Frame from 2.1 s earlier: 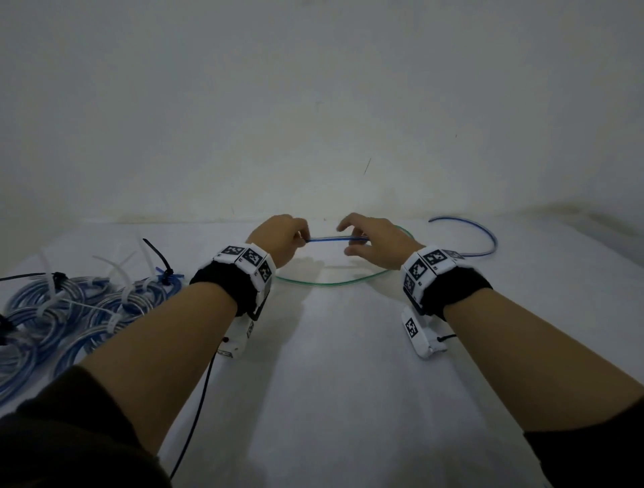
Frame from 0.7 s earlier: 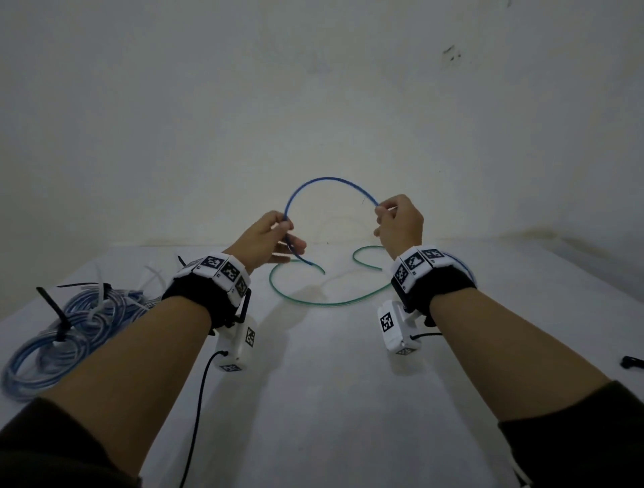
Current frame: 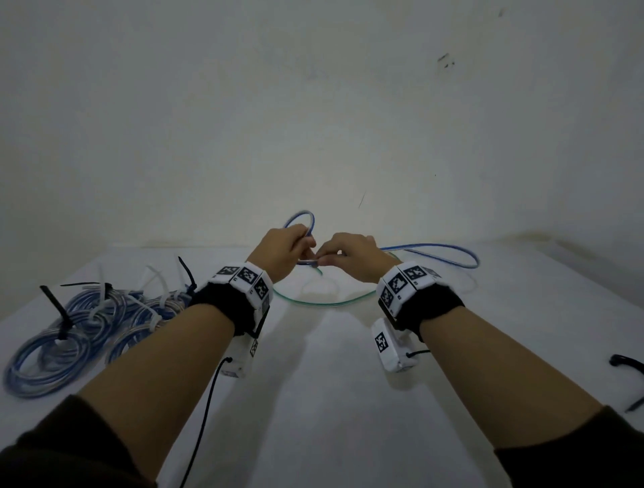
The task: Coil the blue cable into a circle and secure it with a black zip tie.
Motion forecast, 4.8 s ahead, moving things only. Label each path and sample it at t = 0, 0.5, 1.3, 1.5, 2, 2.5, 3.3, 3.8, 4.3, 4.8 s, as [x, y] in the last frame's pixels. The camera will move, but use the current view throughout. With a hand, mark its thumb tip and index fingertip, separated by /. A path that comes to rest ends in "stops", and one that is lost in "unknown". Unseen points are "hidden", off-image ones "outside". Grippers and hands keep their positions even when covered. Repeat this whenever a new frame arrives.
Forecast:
blue cable: [387, 249] [337, 239] [330, 198] [325, 212] [320, 242] [325, 237] [309, 223] [301, 210] [311, 196] [300, 211]
left hand: [307, 237]/[309, 249] [320, 223]/[319, 244] [271, 204]/[279, 204] [284, 198]/[292, 204] [310, 226]/[312, 236] [318, 231]/[319, 248] [287, 206]/[290, 223] [268, 200]/[278, 206] [302, 191]/[315, 192] [304, 222]/[302, 232]
right hand: [318, 256]/[314, 261] [334, 224]/[339, 232] [385, 236]/[378, 236] [366, 235]/[355, 241] [331, 244]/[331, 241] [330, 233]/[327, 237] [370, 240]/[358, 242] [381, 241]/[379, 239] [359, 247]/[345, 246] [341, 245]/[340, 235]

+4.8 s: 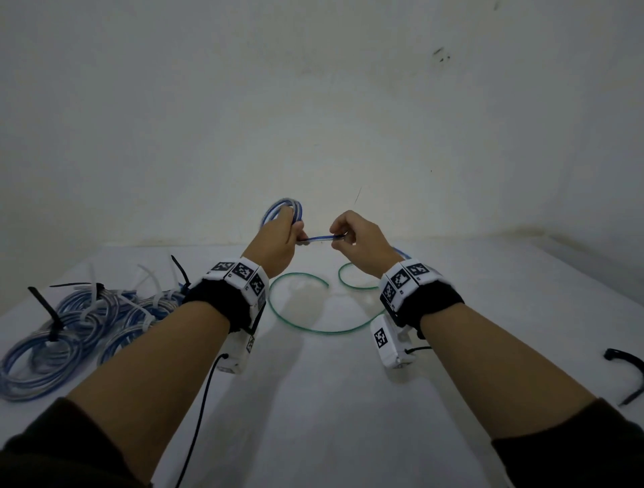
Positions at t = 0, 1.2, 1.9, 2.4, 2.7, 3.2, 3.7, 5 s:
blue cable: [294, 208] [299, 228] [310, 226] [320, 238] [333, 261] [385, 264] [505, 298] [483, 289]
black zip tie: [639, 364] [639, 364] [639, 364] [639, 364] [639, 364] [639, 364] hidden [571, 264]
left hand: [298, 220]/[296, 230] [276, 212]/[284, 218] [298, 217]/[306, 215] [312, 218]/[320, 226] [323, 231]/[334, 242] [379, 225]/[388, 246] [499, 259]/[508, 281] [473, 255]/[483, 274]
right hand: [336, 242]/[334, 232] [353, 243]/[349, 231] [322, 255]/[318, 260] [337, 235]/[339, 228] [340, 237]/[328, 219] [396, 235]/[390, 233] [549, 273]/[536, 276] [548, 272]/[554, 266]

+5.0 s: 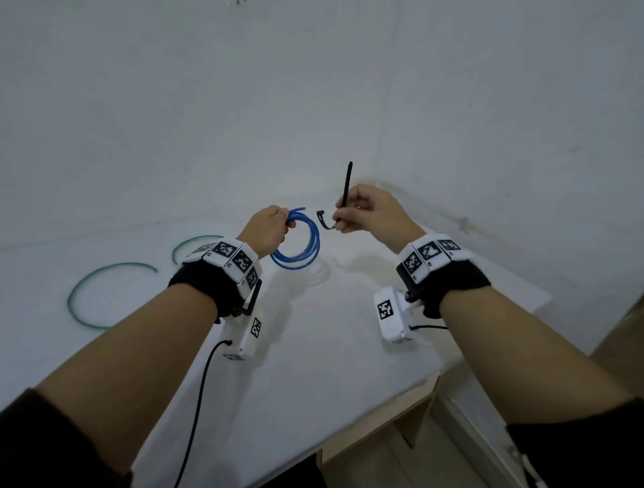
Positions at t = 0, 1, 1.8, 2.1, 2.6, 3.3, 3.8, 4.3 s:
blue cable: [296, 240] [141, 240] [126, 231] [119, 234] [116, 238] [114, 240] [117, 242] [119, 245]
black zip tie: [343, 203] [127, 204] [131, 210] [125, 215] [121, 231] stops
left hand: [283, 210]/[292, 226] [122, 208]/[131, 212] [115, 199]/[115, 207] [107, 203]/[109, 212] [108, 204]/[111, 212] [108, 204]/[111, 211] [111, 204]/[113, 213] [114, 206]/[116, 215]
right hand: [339, 214]/[340, 208] [144, 213]/[140, 209] [151, 191]/[144, 190] [139, 192]/[137, 205] [136, 212]/[138, 218] stops

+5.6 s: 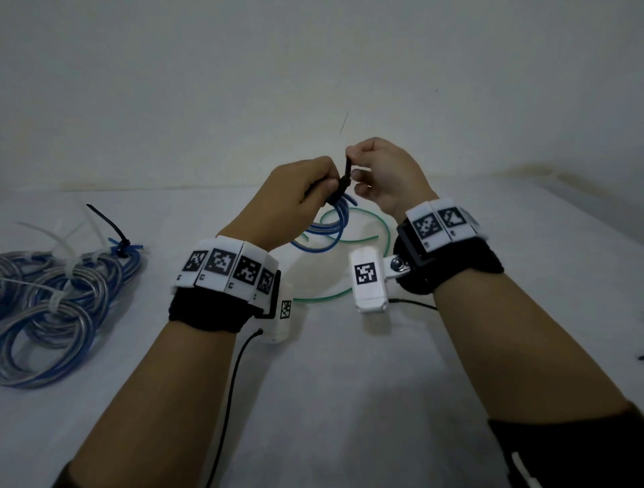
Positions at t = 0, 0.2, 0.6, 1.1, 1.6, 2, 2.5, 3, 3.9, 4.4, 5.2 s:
blue cable: [320, 224] [311, 226] [306, 231] [296, 228] [300, 223] [218, 215] [121, 235] [144, 259] [191, 269] [193, 247] outside
black zip tie: [345, 181] [332, 179] [328, 176] [318, 161] [309, 149] [203, 132] [75, 131] [119, 160] [203, 160] [204, 173] outside
left hand: [331, 180]/[334, 192] [319, 174]/[325, 186] [315, 179]/[319, 188] [304, 171]/[307, 185] [296, 169]/[303, 180] [214, 147]/[226, 154] [118, 164]/[131, 159] [145, 180]/[154, 186] [193, 194]/[204, 200] [190, 180]/[205, 185] outside
right hand: [346, 153]/[354, 156] [334, 151]/[334, 163] [326, 170]/[327, 176] [309, 167]/[317, 171] [296, 151]/[309, 158] [232, 140]/[237, 161] [137, 165]/[149, 165] [153, 177]/[176, 190] [209, 168]/[214, 166] [206, 142]/[218, 157] outside

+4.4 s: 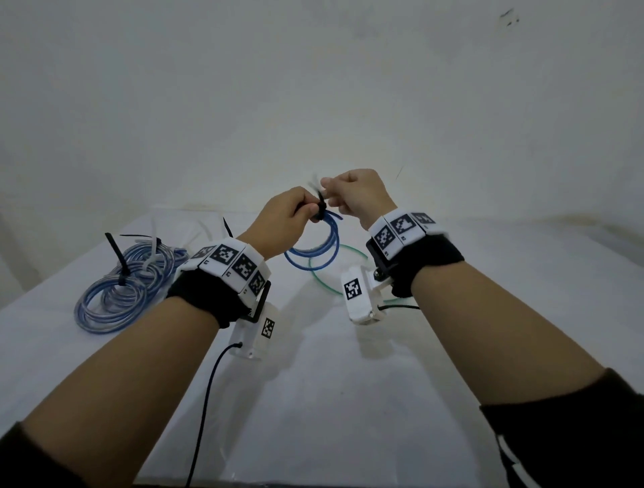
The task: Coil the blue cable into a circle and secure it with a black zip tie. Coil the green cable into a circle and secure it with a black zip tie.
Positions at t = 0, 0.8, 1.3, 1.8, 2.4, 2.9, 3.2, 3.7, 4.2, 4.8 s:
blue cable: [313, 241] [202, 218] [76, 287] [91, 318] [103, 316] stops
black zip tie: [320, 198] [192, 163] [92, 228] [112, 290] [103, 277] stops
green cable: [387, 300] [387, 300] [387, 300] [387, 300] [387, 300] [387, 300] [387, 300] [403, 226] [430, 176] [428, 198]
left hand: [310, 202]/[317, 206] [190, 179]/[202, 176] [81, 238]/[86, 247] [86, 291]/[87, 298] [92, 199]/[92, 205] [322, 216]/[317, 220] [352, 258]/[348, 256] [347, 231]/[350, 242] [350, 239]/[355, 244] [338, 188]/[357, 179]
right hand: [321, 180]/[328, 189] [222, 195]/[217, 189] [98, 261]/[95, 264] [130, 290]/[136, 285] [152, 245]/[142, 253] [351, 272]/[354, 267] [390, 307]/[388, 296] [391, 235]/[390, 219] [438, 181]/[428, 184] [434, 214]/[427, 212]

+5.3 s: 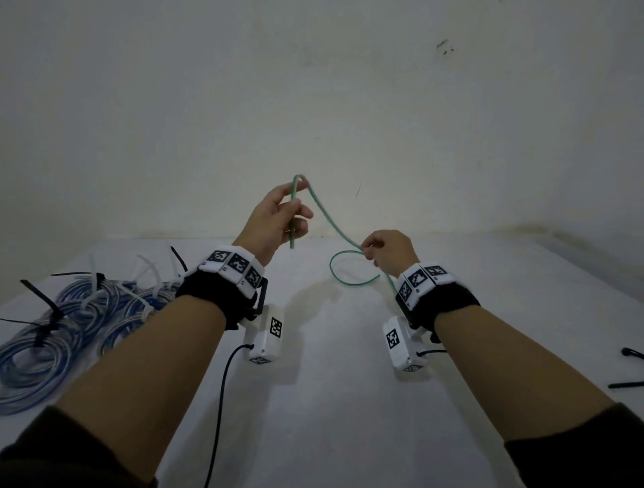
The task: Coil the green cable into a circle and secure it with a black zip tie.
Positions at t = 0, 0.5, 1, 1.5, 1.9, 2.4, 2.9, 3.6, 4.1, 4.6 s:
green cable: [352, 242] [329, 253] [331, 237] [334, 232] [335, 223] [324, 221] [341, 219] [313, 248] [323, 250] [317, 243]
left hand: [297, 201]/[309, 188] [316, 236]/[323, 249] [321, 226]/[301, 250] [304, 210]/[301, 234] [283, 215]/[286, 223] [272, 195]/[280, 208] [288, 204]/[295, 218] [314, 216]/[319, 232] [316, 240]/[312, 269] [306, 223]/[297, 248]
right hand: [368, 251]/[362, 252] [332, 242]/[325, 252] [332, 227]/[339, 233] [339, 238]/[344, 239] [346, 230]/[351, 232] [339, 241]/[335, 240] [366, 236]/[356, 224] [330, 260]/[327, 258] [335, 244]/[332, 244] [337, 247]/[337, 253]

